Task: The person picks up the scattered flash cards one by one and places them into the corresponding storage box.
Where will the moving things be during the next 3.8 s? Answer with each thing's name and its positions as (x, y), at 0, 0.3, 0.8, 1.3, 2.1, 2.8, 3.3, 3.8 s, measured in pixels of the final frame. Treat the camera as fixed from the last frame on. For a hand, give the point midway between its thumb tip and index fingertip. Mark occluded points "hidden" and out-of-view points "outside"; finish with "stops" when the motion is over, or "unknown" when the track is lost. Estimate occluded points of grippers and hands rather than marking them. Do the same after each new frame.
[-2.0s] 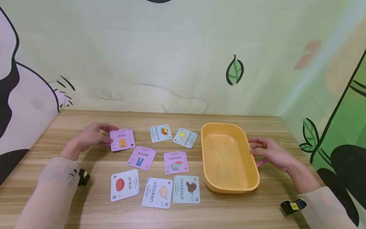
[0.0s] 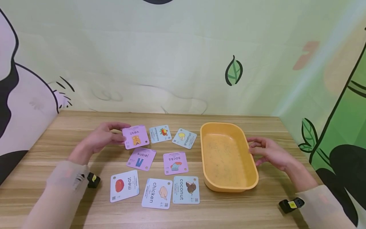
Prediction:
purple vest flash card: (136, 137) (139, 138) (143, 139) (147, 139) (153, 140) (161, 142) (167, 143) (171, 142)
left hand: (130, 132) (133, 133) (137, 134) (140, 133) (147, 134) (153, 135) (159, 136) (163, 136)

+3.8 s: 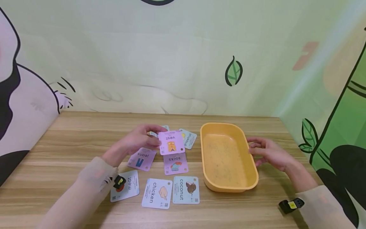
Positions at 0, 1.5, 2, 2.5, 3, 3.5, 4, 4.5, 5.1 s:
purple vest flash card: (172, 142) (184, 145) (188, 146) (193, 147) (197, 147) (201, 147) (206, 147) (210, 149) (215, 149)
left hand: (163, 136) (175, 138) (179, 139) (183, 139) (187, 139) (191, 139) (195, 140) (199, 141) (204, 141)

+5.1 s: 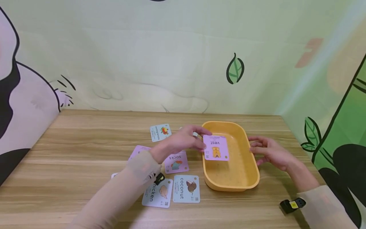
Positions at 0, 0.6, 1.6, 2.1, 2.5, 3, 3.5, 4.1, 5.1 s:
purple vest flash card: (216, 148) (219, 149) (224, 155) (225, 157) (226, 159) (226, 164) stops
left hand: (204, 139) (208, 141) (215, 145) (215, 145) (215, 147) (216, 150) (216, 150) (219, 149) (205, 136)

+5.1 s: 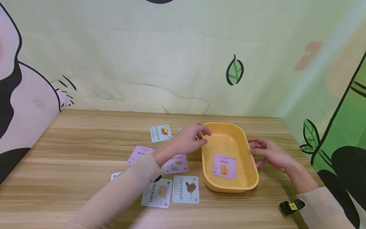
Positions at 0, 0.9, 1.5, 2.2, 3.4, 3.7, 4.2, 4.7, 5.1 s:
left hand: (205, 137) (180, 128) (169, 128) (163, 130) (158, 132) (158, 132) stops

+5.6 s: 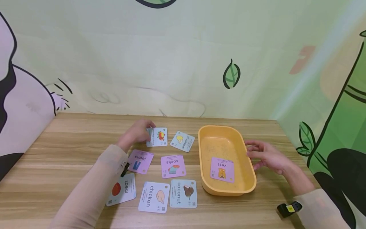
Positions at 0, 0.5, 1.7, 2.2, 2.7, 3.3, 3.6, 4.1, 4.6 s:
light blue pomegranate flash card: (157, 137) (158, 137) (159, 138) (161, 138) (163, 139) (170, 141) (172, 142) (177, 144) (180, 143)
left hand: (153, 132) (153, 132) (153, 132) (154, 132) (157, 134) (163, 135) (165, 136) (168, 137) (172, 137)

